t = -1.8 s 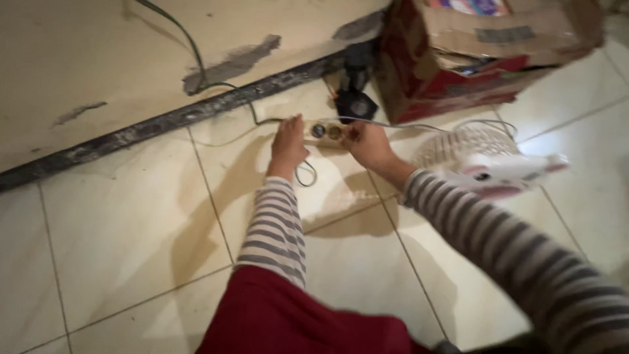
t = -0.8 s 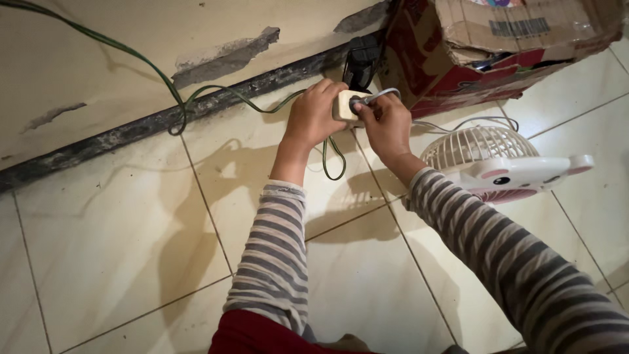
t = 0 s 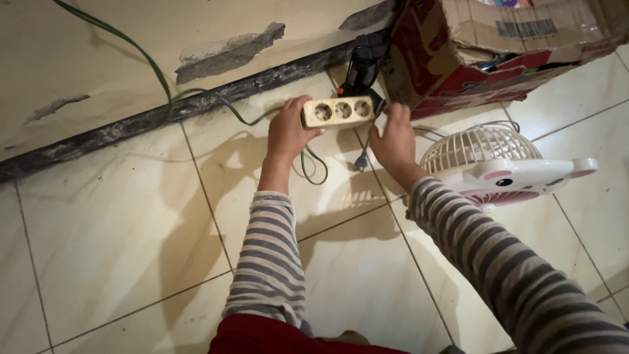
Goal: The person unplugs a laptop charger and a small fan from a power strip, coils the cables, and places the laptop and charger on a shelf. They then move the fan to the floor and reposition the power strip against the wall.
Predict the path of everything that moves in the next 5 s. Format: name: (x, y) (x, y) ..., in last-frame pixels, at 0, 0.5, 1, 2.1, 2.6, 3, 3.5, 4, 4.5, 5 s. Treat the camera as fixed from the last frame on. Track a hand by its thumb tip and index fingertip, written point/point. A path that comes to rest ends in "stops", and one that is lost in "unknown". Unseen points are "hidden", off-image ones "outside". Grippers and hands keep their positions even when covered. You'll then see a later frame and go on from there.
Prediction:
cream power strip with green cord: (339, 111) (333, 140) hidden hidden hidden (339, 125) (339, 125) (339, 125) (384, 53) (434, 17)
left hand: (325, 132)/(310, 97) (321, 118)/(316, 110) unknown
right hand: (371, 131)/(386, 113) (378, 115)/(388, 86) unknown

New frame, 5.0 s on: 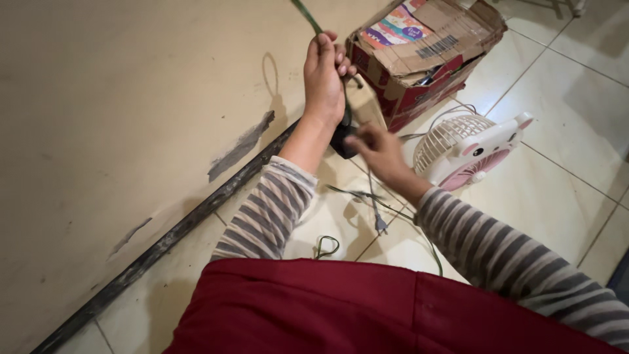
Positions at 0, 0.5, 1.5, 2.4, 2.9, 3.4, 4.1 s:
cream power strip with green cord: (363, 104) (339, 137) (365, 116) (378, 181) (345, 83) (359, 64) (371, 83)
left hand: (322, 37)/(334, 41) (341, 29)/(349, 37) (366, 121)/(365, 104) (381, 165)/(372, 163) (326, 79)/(349, 85) (338, 52)/(344, 61) (379, 94)/(369, 62)
right hand: (347, 143)/(360, 133) (365, 117)/(365, 117) (413, 71)/(412, 73) (399, 132)/(396, 129) (388, 159)/(382, 162) (365, 140)/(361, 143) (386, 99)/(391, 98)

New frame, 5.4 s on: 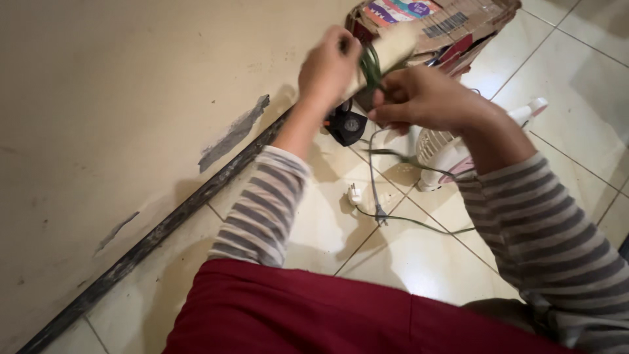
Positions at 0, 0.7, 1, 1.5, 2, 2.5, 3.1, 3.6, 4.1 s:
cream power strip with green cord: (374, 61) (369, 108) (337, 47) (392, 95) (366, 79) (348, 56) (379, 87) (408, 137) (602, 51)
left hand: (365, 43)/(355, 39) (370, 86)/(359, 87) (308, 38)/(320, 46) (378, 66)/(361, 59) (364, 59)/(361, 77) (325, 23)/(350, 43) (391, 70)/(361, 48) (416, 100)/(423, 111) (546, 14)/(540, 38)
right hand: (377, 122)/(383, 117) (406, 82)/(419, 67) (376, 114)/(378, 120) (426, 46)/(435, 57) (397, 107)/(396, 99) (379, 133)/(377, 136) (396, 97)/(402, 96) (429, 130)/(426, 131) (537, 133)/(539, 133)

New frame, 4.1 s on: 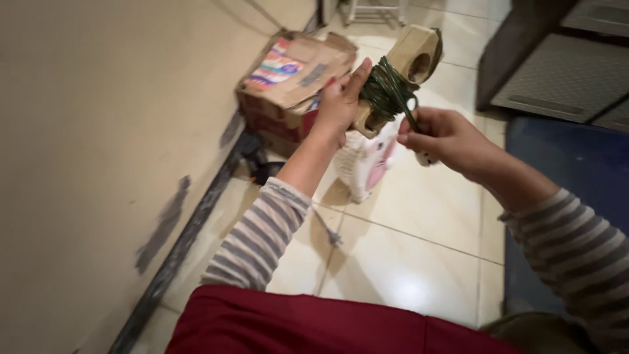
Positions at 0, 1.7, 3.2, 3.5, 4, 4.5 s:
cream power strip with green cord: (395, 83) hidden (576, 139) stops
small white and pink bear fan: (370, 160) (391, 147) (481, 73) (520, 117) (622, 66) (499, 58)
left hand: (367, 62)/(375, 73) (377, 146)/(360, 126) (409, 39)/(382, 50) (464, 85)/(437, 73) (454, 27)/(449, 38) (385, 41)/(383, 46)
right hand: (400, 138)/(402, 137) (542, 151)/(545, 157) (482, 180)/(479, 183) (533, 99)/(520, 92) (507, 119)/(494, 108) (520, 151)/(507, 145)

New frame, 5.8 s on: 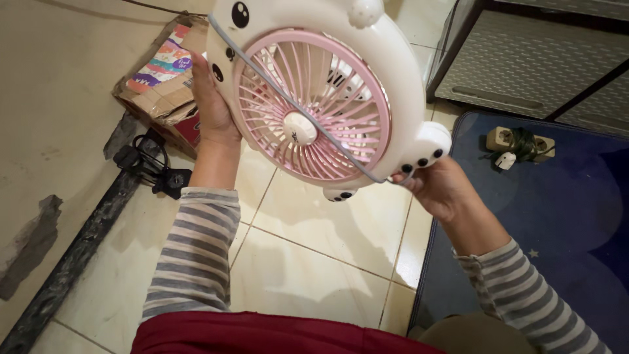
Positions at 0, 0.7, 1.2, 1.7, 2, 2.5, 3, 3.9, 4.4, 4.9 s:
small white and pink bear fan: (314, 98) (348, 80) (349, 91) (391, 90) (516, 92) outside outside hidden hidden hidden
left hand: (192, 54)/(233, 32) (243, 31)/(263, 38) (258, 40)/(271, 46) (324, 21)/(324, 48) (483, 11)/(453, 38) outside (617, 136)/outside unknown
right hand: (417, 144)/(403, 144) (408, 120)/(413, 107) (414, 128)/(428, 114) (430, 129)/(438, 121) (521, 176)/(508, 169) (572, 186)/(563, 176) (571, 176)/(570, 180) unknown

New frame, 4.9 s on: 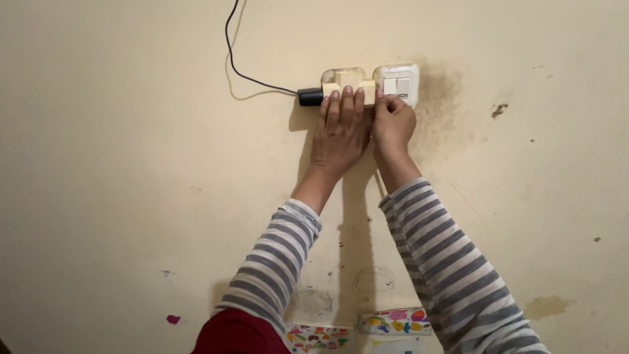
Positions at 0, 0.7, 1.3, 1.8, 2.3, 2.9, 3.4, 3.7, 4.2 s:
tan plug with brown cable: (379, 95) (380, 95) (383, 94) (385, 93) (406, 200) outside outside outside outside
left hand: (367, 126)/(359, 90) (368, 123)/(359, 93) (360, 121)/(360, 91) (357, 119)/(360, 91) (394, 216)/(391, 187) outside outside outside outside
right hand: (380, 91)/(374, 102) (382, 91)/(373, 99) (389, 92)/(375, 102) (396, 94)/(379, 100) (415, 201)/(406, 204) outside outside outside outside

